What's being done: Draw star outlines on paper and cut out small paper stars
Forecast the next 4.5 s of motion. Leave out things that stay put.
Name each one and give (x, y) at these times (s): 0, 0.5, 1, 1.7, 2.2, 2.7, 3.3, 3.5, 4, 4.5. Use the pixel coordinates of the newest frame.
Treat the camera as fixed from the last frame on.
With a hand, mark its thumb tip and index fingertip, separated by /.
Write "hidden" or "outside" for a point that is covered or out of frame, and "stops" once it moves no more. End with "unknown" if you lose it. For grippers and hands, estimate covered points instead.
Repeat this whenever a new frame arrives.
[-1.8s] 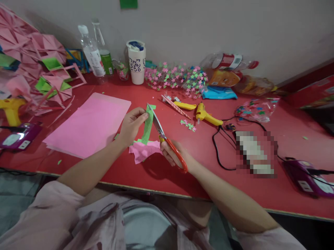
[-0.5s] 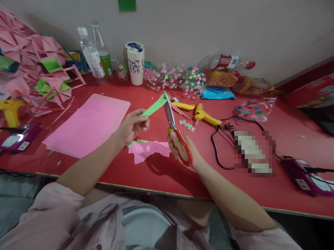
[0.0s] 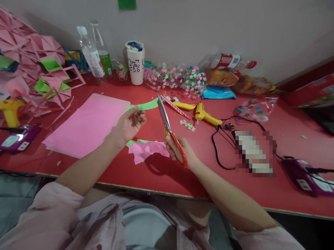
red-handled scissors: (170, 133) (169, 133) (165, 137) stops
green paper strip: (144, 106) (140, 103) (128, 107) (125, 100) (126, 100) (128, 98) (128, 101) (126, 99) stops
left hand: (139, 105)/(139, 110) (140, 105)/(143, 110) (143, 108)/(145, 113) (141, 110)/(142, 111) (141, 110)/(141, 112) (143, 108)/(142, 109) (143, 111)/(143, 112) stops
right hand: (163, 135)/(170, 144) (162, 135)/(169, 145) (158, 141)/(166, 147) stops

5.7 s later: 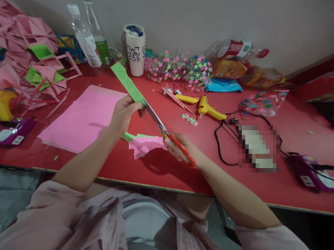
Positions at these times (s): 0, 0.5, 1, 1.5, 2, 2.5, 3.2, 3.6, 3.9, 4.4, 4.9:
green paper strip: (128, 83) (128, 83) (125, 87) (126, 101) (127, 102) (127, 101) (130, 80) (148, 77) stops
left hand: (140, 104)/(141, 104) (140, 104)/(141, 104) (141, 104)/(142, 104) (144, 104)/(147, 110) (145, 103)/(147, 111) (145, 104)/(147, 109) (143, 100)/(142, 105) (139, 97)/(138, 103) (139, 98)/(138, 104) (138, 99)/(139, 104) (138, 100)/(139, 104)

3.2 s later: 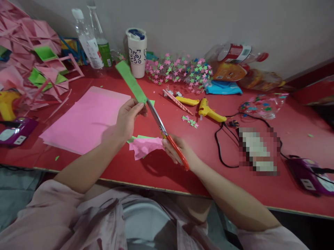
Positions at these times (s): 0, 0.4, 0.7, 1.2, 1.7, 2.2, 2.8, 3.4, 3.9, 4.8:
green paper strip: (131, 82) (149, 80) (149, 81) (150, 81) (151, 82) (151, 82) (147, 79) (136, 81) (137, 82) (148, 78)

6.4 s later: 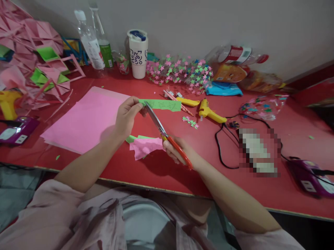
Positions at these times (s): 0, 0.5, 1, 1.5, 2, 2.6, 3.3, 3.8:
right hand: (160, 142)/(169, 148) (161, 142)/(169, 150) (161, 141)/(168, 150) (162, 142)/(170, 151) (161, 138)/(169, 148) (162, 137)/(167, 148) stops

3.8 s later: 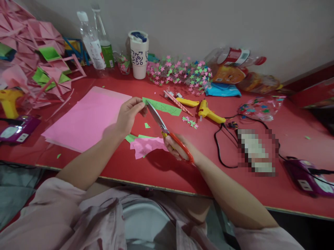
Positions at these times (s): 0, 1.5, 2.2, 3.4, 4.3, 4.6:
red-handled scissors: (167, 133) (167, 134) (163, 125) (156, 125) stops
green paper strip: (163, 107) (161, 111) (155, 103) (151, 83) (150, 81) (149, 80)
left hand: (143, 104)/(144, 107) (142, 104)/(143, 108) (137, 98)/(137, 101) stops
right hand: (164, 135)/(171, 145) (163, 136)/(170, 146) (158, 129)/(167, 137) (152, 127)/(156, 137) (148, 129)/(156, 139) (149, 129)/(159, 138)

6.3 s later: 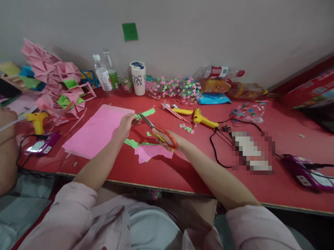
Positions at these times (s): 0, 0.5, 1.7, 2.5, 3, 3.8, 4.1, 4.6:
red-handled scissors: (155, 130) (162, 122) (163, 122) (161, 129) (159, 132) (161, 129) (162, 132) (163, 133)
green paper strip: (147, 113) (148, 120) stops
small green paper cutout: hidden (152, 130) (153, 126) (143, 118) (140, 113) (145, 112) stops
left hand: (137, 116)/(135, 119) (152, 132)/(148, 135) (153, 126)/(151, 130) (143, 120)/(142, 123) (139, 116)/(139, 118) (145, 114)/(145, 116) stops
right hand: (152, 127)/(158, 139) (156, 131)/(158, 132) (154, 126)/(159, 131) (155, 135)/(165, 140) (154, 138)/(163, 142) (156, 134)/(165, 139) (157, 136)/(165, 142) (158, 135)/(165, 143)

